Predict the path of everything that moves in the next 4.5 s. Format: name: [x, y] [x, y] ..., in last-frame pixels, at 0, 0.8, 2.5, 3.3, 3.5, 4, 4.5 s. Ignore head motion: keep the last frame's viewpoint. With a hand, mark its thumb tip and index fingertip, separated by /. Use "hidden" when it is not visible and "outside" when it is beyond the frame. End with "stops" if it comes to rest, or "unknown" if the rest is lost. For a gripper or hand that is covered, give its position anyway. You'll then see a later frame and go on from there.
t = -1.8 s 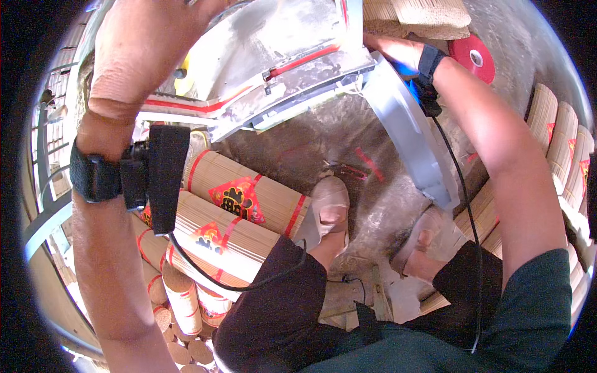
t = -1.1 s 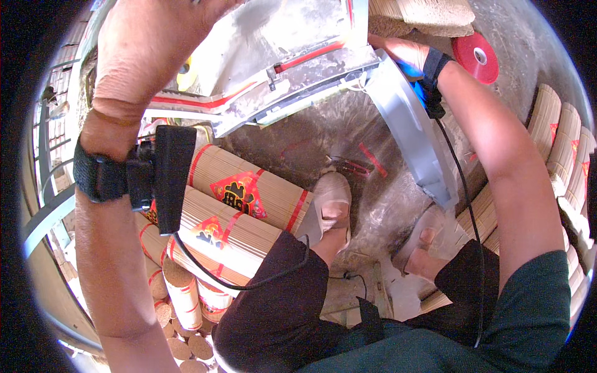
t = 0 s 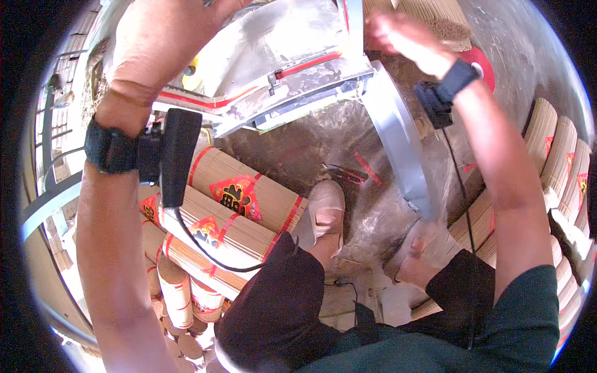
white and grey strapping machine: [278, 78] [278, 77] [265, 67] stops
left hand: outside [208, 110]/[172, 101] [229, 116]/[206, 107] [231, 111]/[207, 108] [230, 110]/[206, 106] [232, 113]/[208, 106] [230, 116]/[210, 107]
right hand: [370, 11]/[363, 23] outside unknown

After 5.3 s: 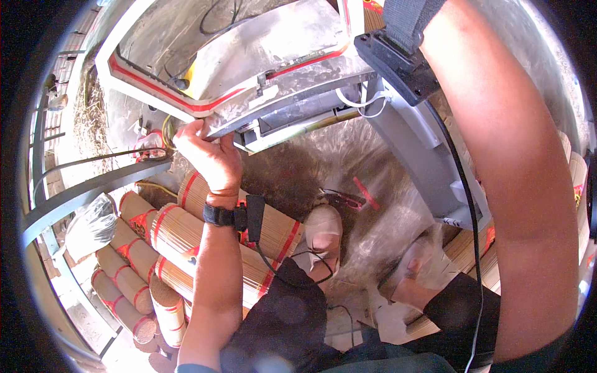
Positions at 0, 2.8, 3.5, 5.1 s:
white and grey strapping machine: [267, 81] hidden hidden [267, 105]
left hand: [227, 127]/[201, 119] [262, 138]/[236, 106] [249, 143]/[222, 110] [390, 106]/[363, 75]

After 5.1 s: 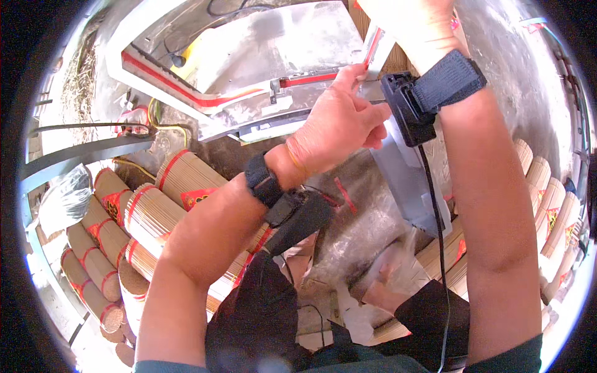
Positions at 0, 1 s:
white and grey strapping machine: [278, 88] [298, 94]
left hand: [388, 111]/[365, 79] [370, 125]/[346, 88]

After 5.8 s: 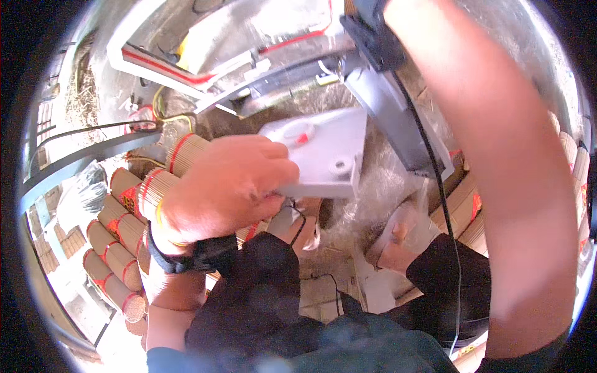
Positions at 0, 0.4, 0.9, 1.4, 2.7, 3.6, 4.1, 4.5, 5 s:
white and grey strapping machine: [261, 58] [263, 76] [269, 74] [274, 87] stops
grey plastic reel cover: [319, 154] [327, 169] [349, 199] [412, 263] [425, 321] [435, 213] [459, 171] [428, 165] [425, 185]
white tape core ring: [297, 132] [307, 142] [321, 159] [348, 153] [419, 211] [372, 182] stops
left hand: [273, 194]/[274, 182] [276, 216]/[280, 203] [321, 269]/[341, 254] outside outside [370, 207]/[362, 138] unknown

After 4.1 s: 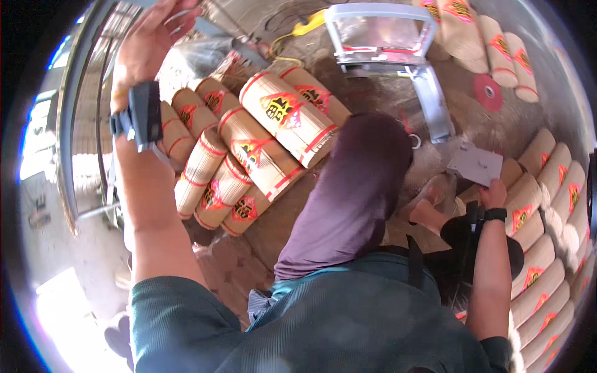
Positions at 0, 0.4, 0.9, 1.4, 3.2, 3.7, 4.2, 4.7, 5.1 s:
grey plastic reel cover: [476, 164] [451, 168] [449, 157] stops
red-banded paper bundle with label: [287, 117] [287, 117] [287, 117] [281, 106] hidden hidden hidden hidden hidden
red-banded paper bundle with label: [258, 153] [258, 153] [258, 153] [258, 153] [258, 153] [252, 161] [253, 165] [250, 159] [243, 152]
left hand: outside [204, 190]/[214, 184] [265, 136]/[267, 138] [272, 131]/[281, 149] outside [252, 188]/[250, 188] [247, 185]/[254, 191] [250, 176]/[254, 172] [238, 174]/[242, 170]
right hand: [480, 187]/[489, 184] [468, 192]/[471, 184] [359, 117]/[360, 115] [305, 139]/[317, 131] unknown

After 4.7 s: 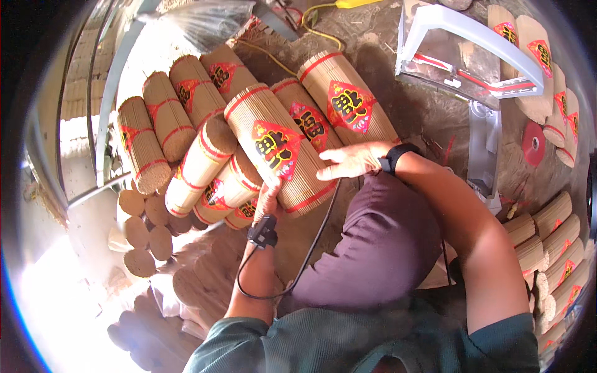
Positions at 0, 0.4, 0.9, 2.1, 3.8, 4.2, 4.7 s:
white and grey strapping machine: [459, 73] [459, 73] [459, 73] [459, 73] [459, 73] [454, 65] [447, 54]
red-banded paper bundle with label: [278, 149] [275, 145] [297, 79] hidden hidden hidden hidden
left hand: [278, 180]/[281, 168] [265, 179]/[269, 167] [242, 152]/[286, 101] unknown
right hand: [320, 177]/[326, 155] [319, 197]/[318, 160] [389, 260]/[391, 162] [516, 201]/[512, 198] [507, 161]/[517, 150] [453, 188]/[457, 178] [429, 157]/[431, 154]

